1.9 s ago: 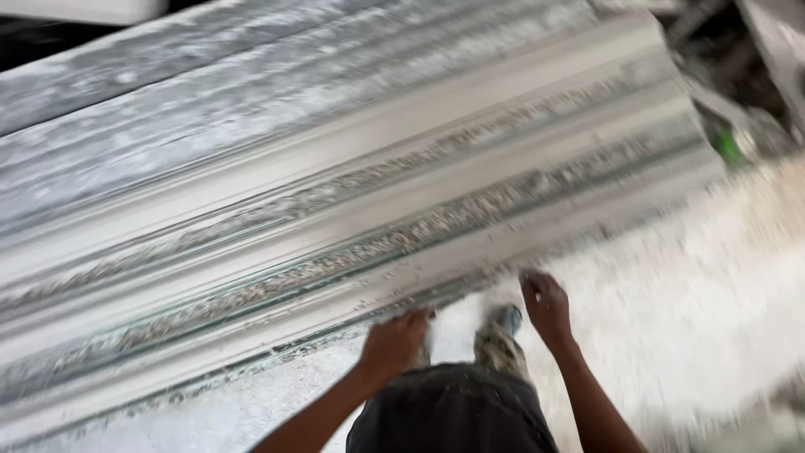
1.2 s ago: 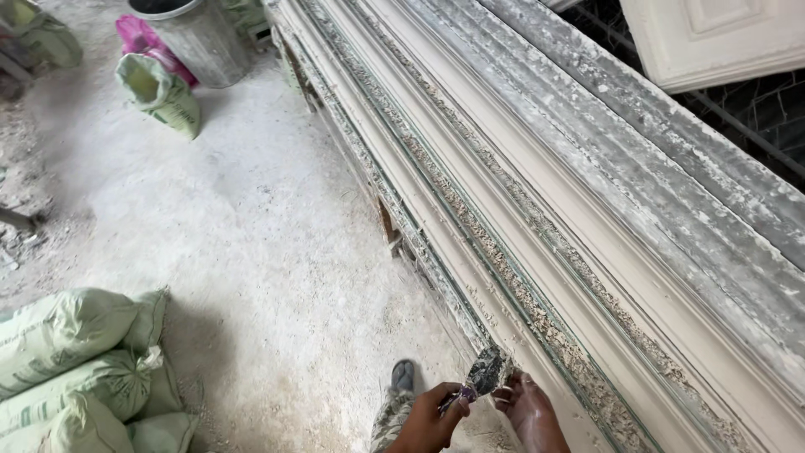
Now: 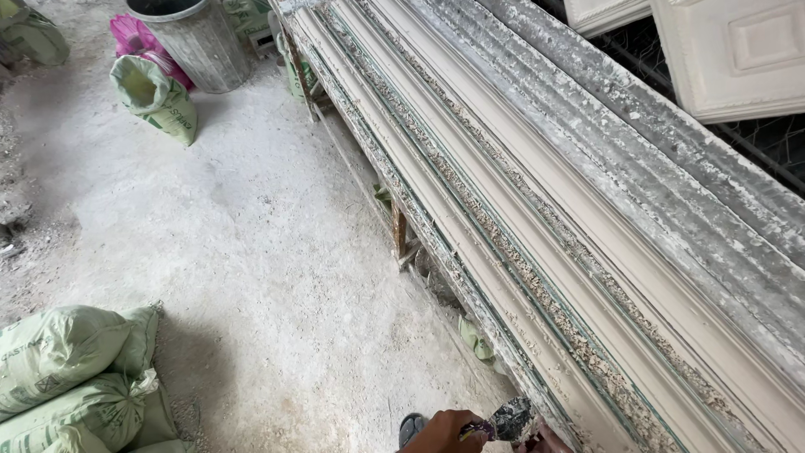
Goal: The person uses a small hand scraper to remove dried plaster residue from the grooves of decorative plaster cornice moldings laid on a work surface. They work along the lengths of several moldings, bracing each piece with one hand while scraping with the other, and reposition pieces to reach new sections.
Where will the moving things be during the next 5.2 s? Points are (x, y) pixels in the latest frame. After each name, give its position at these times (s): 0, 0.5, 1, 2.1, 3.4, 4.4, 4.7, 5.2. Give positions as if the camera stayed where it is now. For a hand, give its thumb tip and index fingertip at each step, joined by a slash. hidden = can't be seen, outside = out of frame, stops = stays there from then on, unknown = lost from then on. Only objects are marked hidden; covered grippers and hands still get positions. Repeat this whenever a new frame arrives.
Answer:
small hand scraper with purple handle: (497, 425) (510, 444) (514, 410) outside outside outside outside outside
left hand: (482, 437)/(479, 434) (496, 446)/(487, 452) (499, 426)/(502, 412) outside outside outside outside outside
right hand: (539, 403)/(531, 399) outside/(548, 449) outside outside outside outside outside outside

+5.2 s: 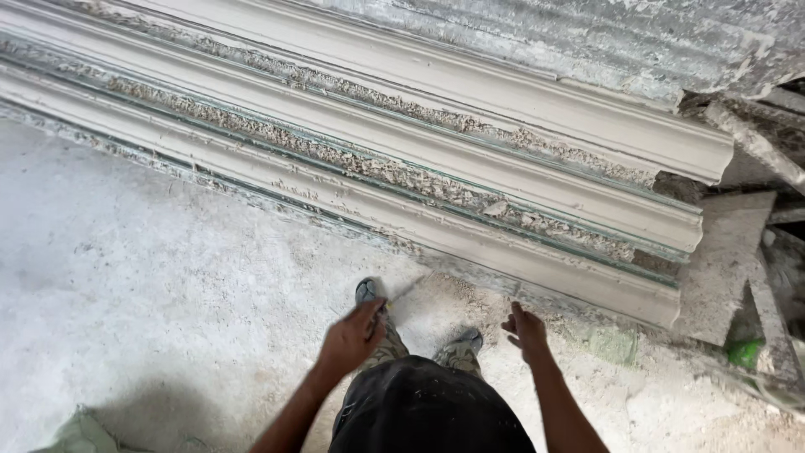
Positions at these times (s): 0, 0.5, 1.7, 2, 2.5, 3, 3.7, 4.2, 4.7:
small hand scraper with purple handle: (389, 305) (324, 228) (354, 235) (343, 230) (371, 243) (364, 241) (400, 253) (390, 246) (388, 244)
left hand: (383, 319)/(382, 300) (288, 229)/(306, 219) (328, 230)/(342, 221) (317, 230)/(338, 224) (339, 234)/(358, 227) (337, 240)/(364, 232) (375, 258)/(390, 245) (366, 246)/(386, 238) (374, 253)/(396, 242)
right hand: (509, 293)/(505, 310) (496, 321)/(501, 329) (473, 283)/(517, 261) (473, 284)/(517, 262) (472, 285)/(515, 261) stops

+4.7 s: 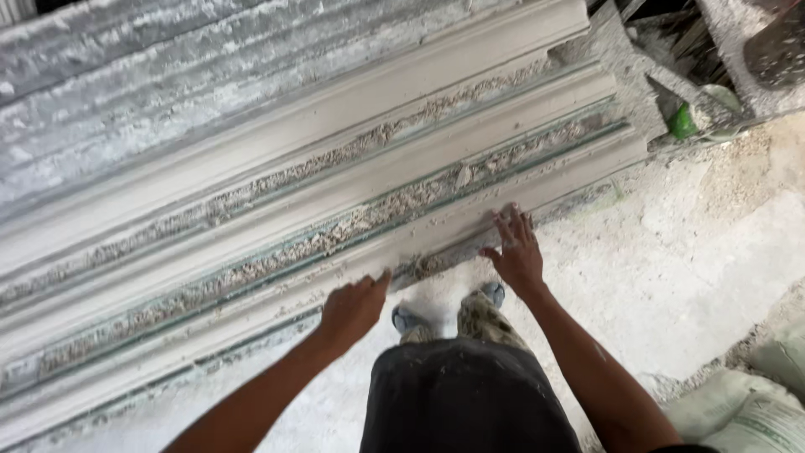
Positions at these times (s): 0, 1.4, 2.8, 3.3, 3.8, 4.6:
small hand scraper with purple handle: (392, 276) (428, 264) (531, 217) (575, 205) (552, 211) (552, 203)
left hand: (388, 292)/(397, 269) (419, 291)/(426, 263) (545, 232)/(538, 224) (572, 228)/(574, 199) (542, 235)/(552, 205) (534, 227)/(547, 199)
right hand: (480, 249)/(494, 209) (507, 242)/(521, 207) (606, 218)/(596, 224) (611, 222)/(612, 233) (609, 212)/(599, 220) (616, 199)/(613, 216)

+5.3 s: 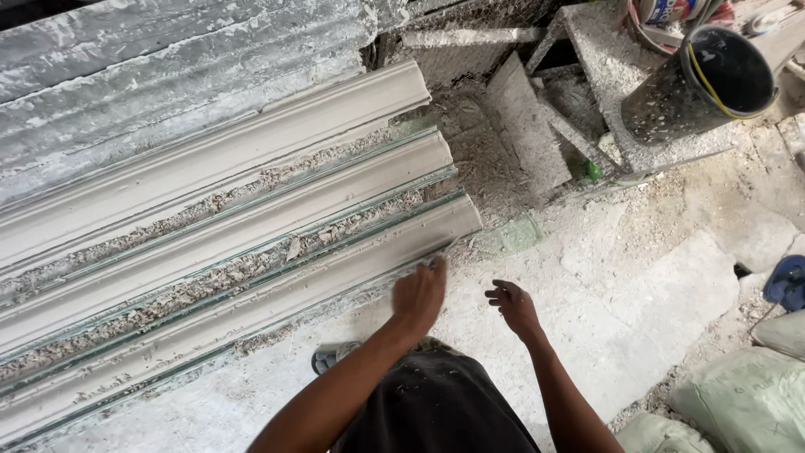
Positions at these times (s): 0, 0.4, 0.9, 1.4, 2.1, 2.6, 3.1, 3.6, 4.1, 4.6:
small hand scraper with purple handle: (435, 262) (453, 254) (472, 249) (309, 325) outside outside outside outside outside outside
left hand: (437, 279)/(439, 255) (452, 277)/(454, 250) (461, 278)/(481, 253) (316, 357)/(299, 336) outside outside outside outside outside outside
right hand: (495, 281)/(487, 277) (506, 276)/(497, 278) (510, 279)/(501, 276) (448, 224)/(450, 245) (147, 438)/(175, 424) outside outside outside outside outside

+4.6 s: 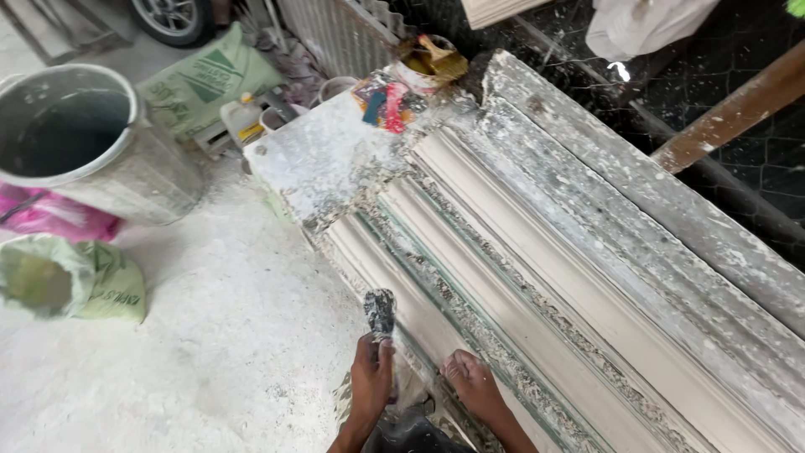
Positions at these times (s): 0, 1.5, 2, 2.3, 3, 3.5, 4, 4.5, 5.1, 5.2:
small hand scraper with purple handle: (380, 326) (530, 226) (493, 203) (505, 199) (474, 186) (502, 205) (538, 233) (577, 268) (586, 275) (560, 257)
left hand: (386, 342)/(384, 337) (515, 230)/(515, 228) (471, 195)/(475, 190) (502, 198)/(496, 178) (455, 168)/(475, 174) (489, 189)/(502, 196) (527, 218)/(529, 221) (567, 251)/(565, 253) (573, 255)/(575, 261) (555, 238)/(570, 255)
right hand: (446, 363)/(450, 373) (541, 233)/(533, 221) (498, 206)/(494, 199) (499, 225)/(516, 214) (601, 397)/(626, 399) (595, 388)/(623, 390) (608, 408)/(635, 405) (630, 425)/(655, 420) (616, 418)/(647, 416) (614, 415)/(646, 414)

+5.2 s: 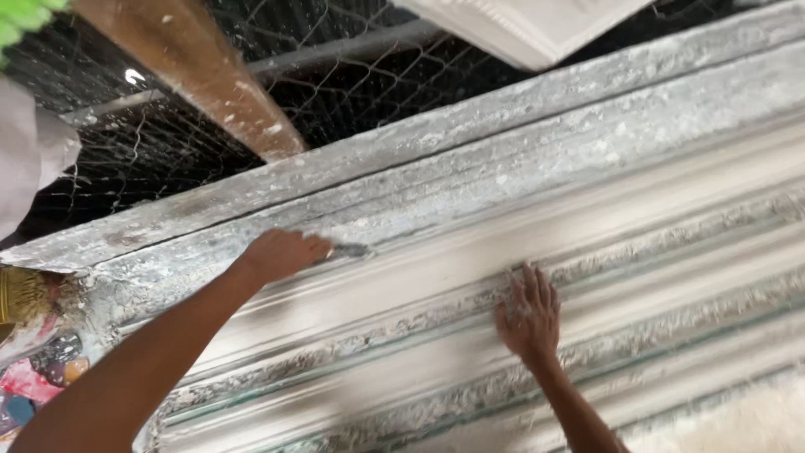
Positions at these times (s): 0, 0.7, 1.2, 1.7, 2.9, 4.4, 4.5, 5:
small hand scraper with purple handle: (337, 250) (373, 235) (365, 243) (426, 222) (583, 156) (640, 159) (661, 149) (713, 133)
left hand: (314, 248)/(341, 237) (351, 247)/(372, 228) (345, 252)/(366, 236) (411, 227)/(427, 216) (591, 163)/(587, 166) (640, 170)/(654, 153) (661, 157)/(669, 145) (722, 142)/(718, 134)
right hand: (501, 299)/(512, 269) (617, 248)/(630, 223) (616, 253)/(629, 227) (613, 255)/(631, 228) (627, 268)/(622, 241) (799, 210)/(798, 182) outside outside

